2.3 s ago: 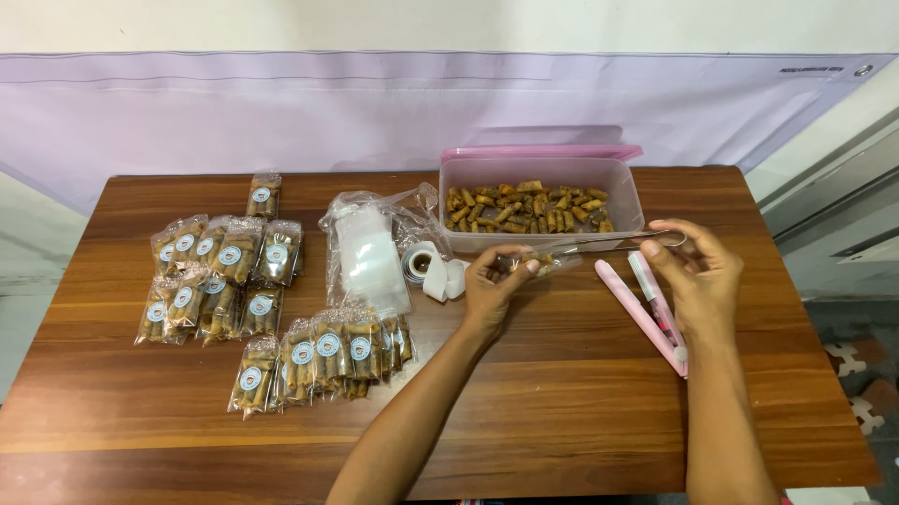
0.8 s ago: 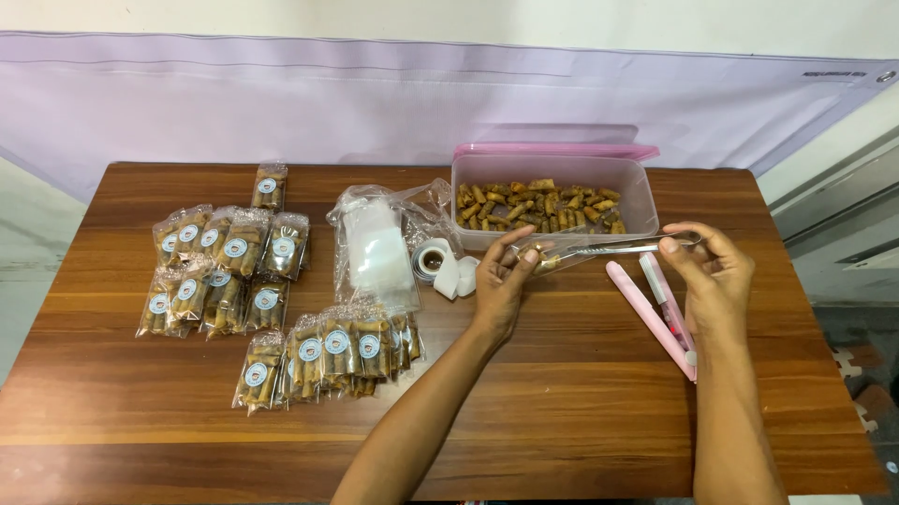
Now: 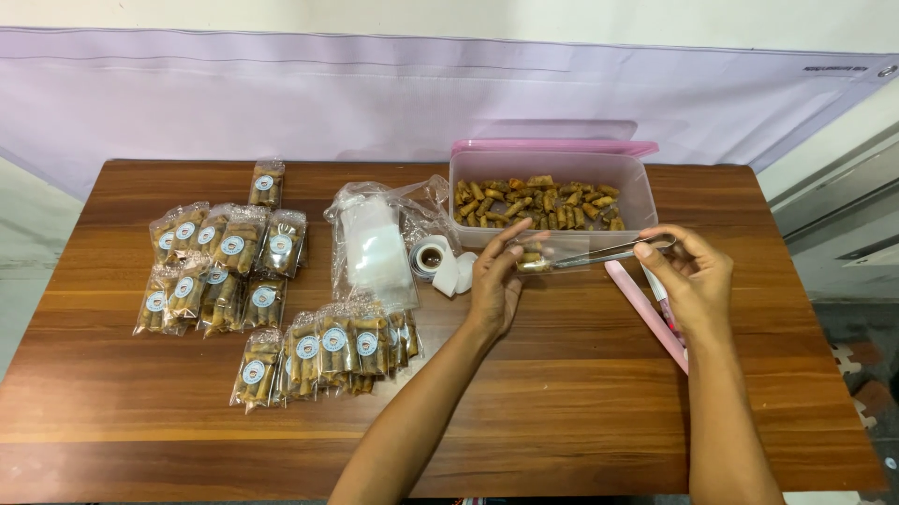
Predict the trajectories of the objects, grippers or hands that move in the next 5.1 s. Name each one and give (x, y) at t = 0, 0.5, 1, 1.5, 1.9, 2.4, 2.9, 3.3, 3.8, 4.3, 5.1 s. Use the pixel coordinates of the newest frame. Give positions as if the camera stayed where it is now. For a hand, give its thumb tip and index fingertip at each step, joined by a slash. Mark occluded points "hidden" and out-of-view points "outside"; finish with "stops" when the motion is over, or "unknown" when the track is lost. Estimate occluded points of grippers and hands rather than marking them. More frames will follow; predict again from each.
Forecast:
metal tongs: (612, 252) (607, 250) (609, 249) (633, 201) (562, 188) (562, 192) (532, 204) (529, 191) (529, 196) (561, 191) (643, 230)
mini spring roll: hidden hidden hidden hidden hidden hidden hidden hidden (497, 205) (510, 196) (579, 218)
left hand: (522, 249)/(528, 221) (543, 261)/(524, 218) (539, 256)/(515, 218) (545, 262)/(535, 247) (547, 267)/(538, 240) (547, 265)/(538, 239) (548, 269)/(540, 240) (545, 267)/(538, 240) (547, 269)/(540, 240) (544, 265)/(535, 236) (539, 263)/(532, 234)
right hand: (638, 247)/(646, 235) (630, 248)/(640, 234) (644, 248)/(655, 232) (645, 209)/(659, 189) (565, 194)/(564, 179) (585, 197)/(592, 179) (549, 210)/(551, 194) (546, 196)/(552, 177) (546, 203)/(551, 185) (578, 195)/(586, 179) (675, 232)/(686, 228)

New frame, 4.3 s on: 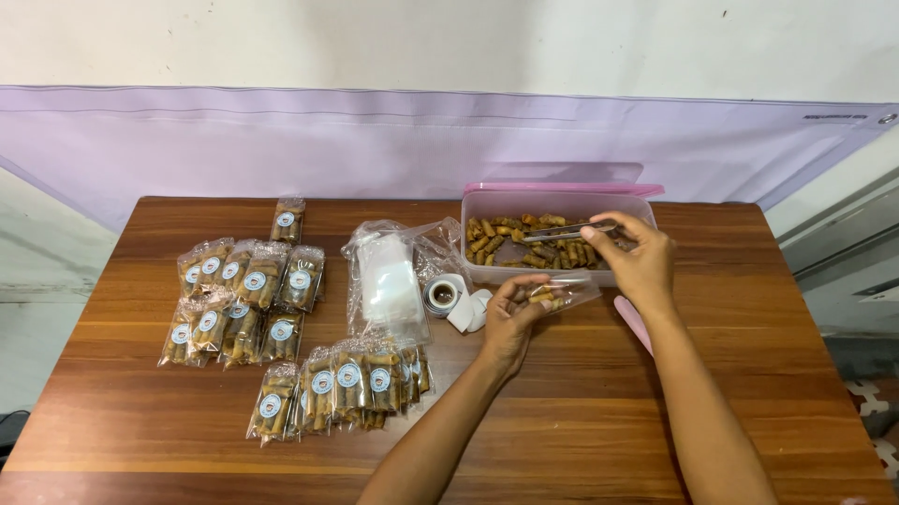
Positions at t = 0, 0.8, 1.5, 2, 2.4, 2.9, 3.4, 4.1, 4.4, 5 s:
metal tongs: (567, 231) (648, 271) (643, 281) (627, 289) (620, 288) (603, 298) (612, 293) (641, 280) (663, 260) (623, 250)
small clear snack bag: (562, 295) (549, 282) (552, 286) (548, 292) (551, 296) (546, 304) (542, 299) (543, 288) (536, 288) (535, 292)
mini spring roll: (518, 236) (586, 259) (578, 274) (559, 288) (546, 297) (541, 300) (534, 298) (527, 290) (520, 291) hidden
left hand: (552, 304)/(543, 274) (547, 302)/(540, 273) (548, 301)/(542, 273) (560, 305)/(547, 270) (568, 312)/(551, 271) (576, 320)/(564, 289) (570, 310)/(554, 281) (555, 296)/(537, 270) (551, 290)/(532, 268) (548, 290)/(531, 270)
right hand: (585, 235)/(592, 220) (680, 275)/(690, 270) (671, 283)/(681, 271) (657, 294)/(671, 276) (659, 290)/(671, 274) (636, 296)/(646, 283) (645, 293)/(658, 280) (671, 281)/(686, 267) (685, 261)/(701, 252) (637, 250)/(654, 245)

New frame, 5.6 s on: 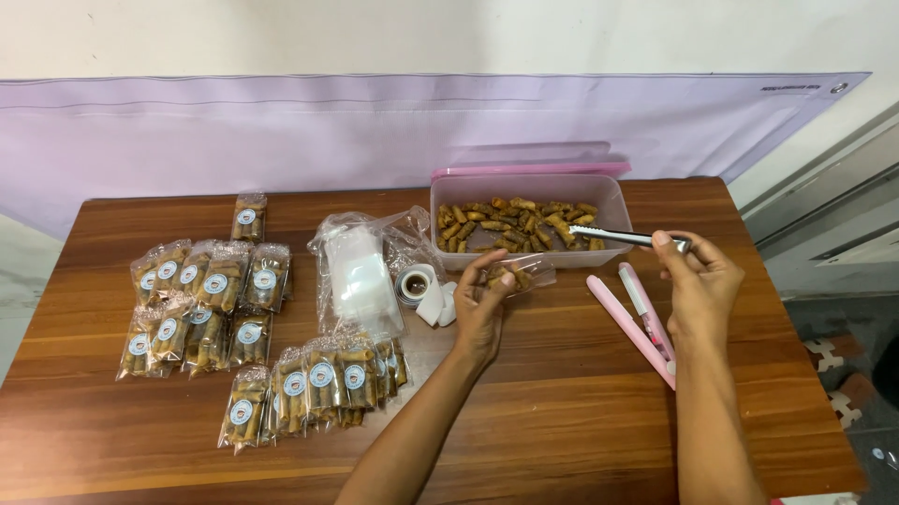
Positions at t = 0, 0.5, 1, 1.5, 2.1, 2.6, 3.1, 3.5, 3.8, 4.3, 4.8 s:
metal tongs: (629, 238) (628, 263) (624, 269) (625, 274) (622, 277) (597, 271) (597, 273) (588, 273) (594, 272) (583, 277) (608, 271)
mini spring roll: (565, 231) (560, 262) (555, 272) (556, 277) (554, 283) (529, 275) (525, 278) (516, 280) stops
left hand: (512, 279)/(500, 255) (508, 276)/(500, 253) (513, 277)/(503, 255) (514, 277)/(504, 254) (519, 277)/(506, 255) (520, 281)/(506, 258) (526, 288)/(505, 258) (529, 290)/(503, 250) (530, 294)/(501, 249) (536, 300)/(502, 251) (524, 293)/(505, 259)
right hand: (657, 233)/(666, 235) (661, 259)/(668, 254) (653, 265)/(664, 258) (652, 269)/(664, 258) (649, 273)/(659, 264) (625, 273)/(635, 265) (623, 273)/(634, 264) (609, 276)/(623, 260) (623, 271)/(639, 255) (607, 278)/(621, 262) (638, 266)/(646, 259)

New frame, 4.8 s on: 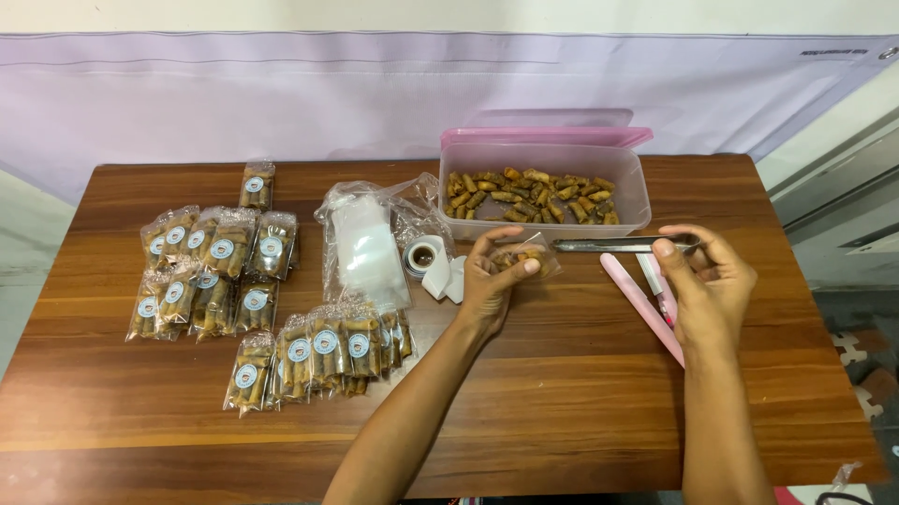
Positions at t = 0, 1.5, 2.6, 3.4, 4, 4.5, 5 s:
metal tongs: (624, 244) (581, 203) stops
small clear snack bag: (524, 260) (526, 252) (542, 277) (542, 280) (541, 279) (543, 288) (538, 282)
left hand: (534, 266)/(515, 231) (512, 246)/(507, 233) (535, 246)/(530, 240) (529, 249)/(521, 244) (534, 251)/(529, 252) (538, 255)/(536, 252) (525, 251)/(521, 251)
right hand: (657, 238)/(666, 232) (546, 250)/(552, 244) (562, 258)/(564, 253) (561, 259)/(561, 257) (560, 258)/(562, 250) (549, 265)/(549, 258) (554, 261)/(563, 241)

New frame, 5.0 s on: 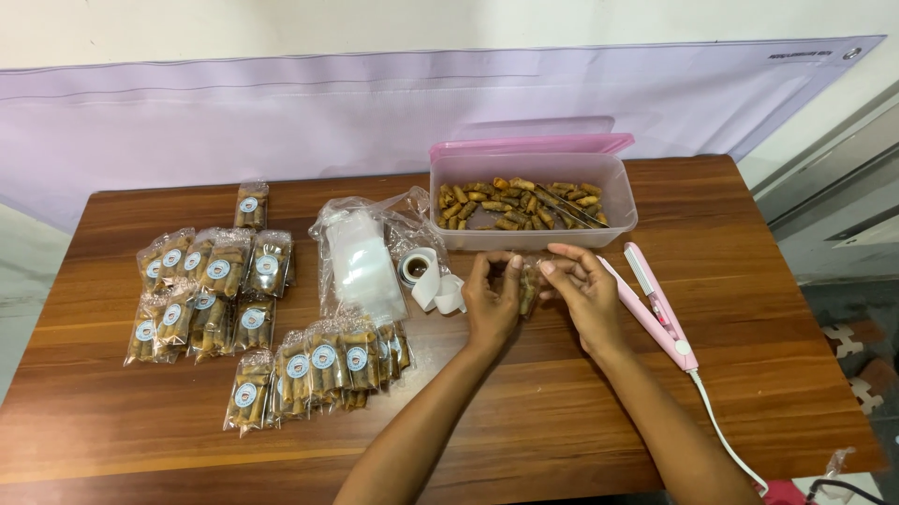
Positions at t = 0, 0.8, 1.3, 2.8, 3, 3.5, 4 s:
pink heat sealer: (659, 310) (659, 310) (659, 310) (659, 310) (659, 310) (640, 288) (638, 299)
left hand: (515, 258)/(512, 258) (521, 259)/(517, 260) (530, 264)/(529, 262) (535, 261)/(536, 257) (535, 262)/(537, 260) (539, 270)/(541, 267) (540, 270)/(544, 267)
right hand: (544, 266)/(552, 246) (534, 272)/(545, 252) (543, 265)/(545, 262) (543, 270)/(548, 265) (548, 267)/(551, 263) (622, 281)/(657, 261) (626, 313)/(661, 293)

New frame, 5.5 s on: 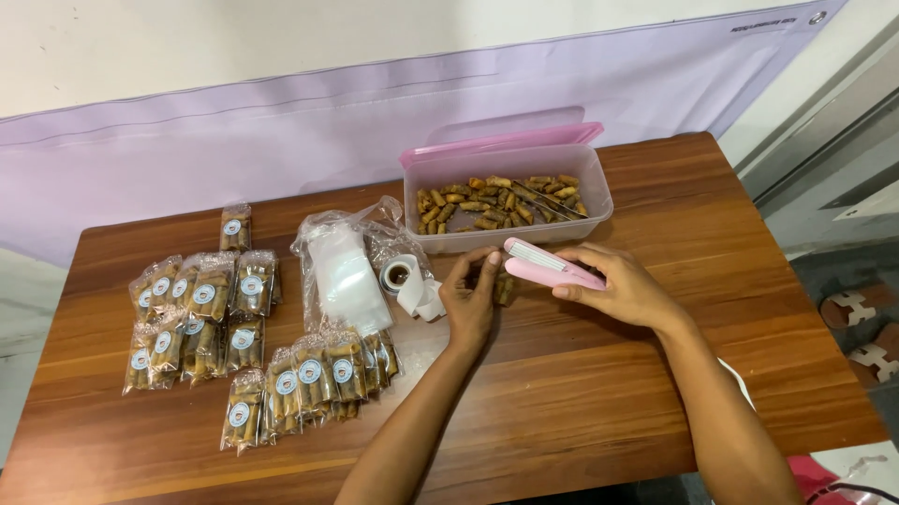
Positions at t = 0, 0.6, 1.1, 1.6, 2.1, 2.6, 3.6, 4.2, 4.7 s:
small clear snack bag: (504, 281) (505, 282) (506, 283) (507, 281) (507, 280) (507, 282) (508, 278) (508, 263) (527, 273)
pink heat sealer: (569, 274) (559, 272) (560, 274) (557, 271) (555, 271) (558, 267) (573, 291) (570, 315) (570, 315)
left hand: (496, 253)/(494, 245) (499, 255)/(497, 250) (493, 252)/(496, 247) (493, 256)/(497, 250) (490, 257)/(495, 250) (491, 257)/(493, 251) (491, 259)/(494, 255) (510, 272)/(510, 272) (528, 285)/(518, 254)
right hand: (555, 294)/(552, 260) (547, 287)/(546, 258) (549, 289)/(548, 265) (550, 283)/(550, 263) (549, 282)/(549, 263) (555, 284)/(555, 256) (563, 317)/(590, 280) (511, 270)/(511, 263) (543, 272)/(540, 277)

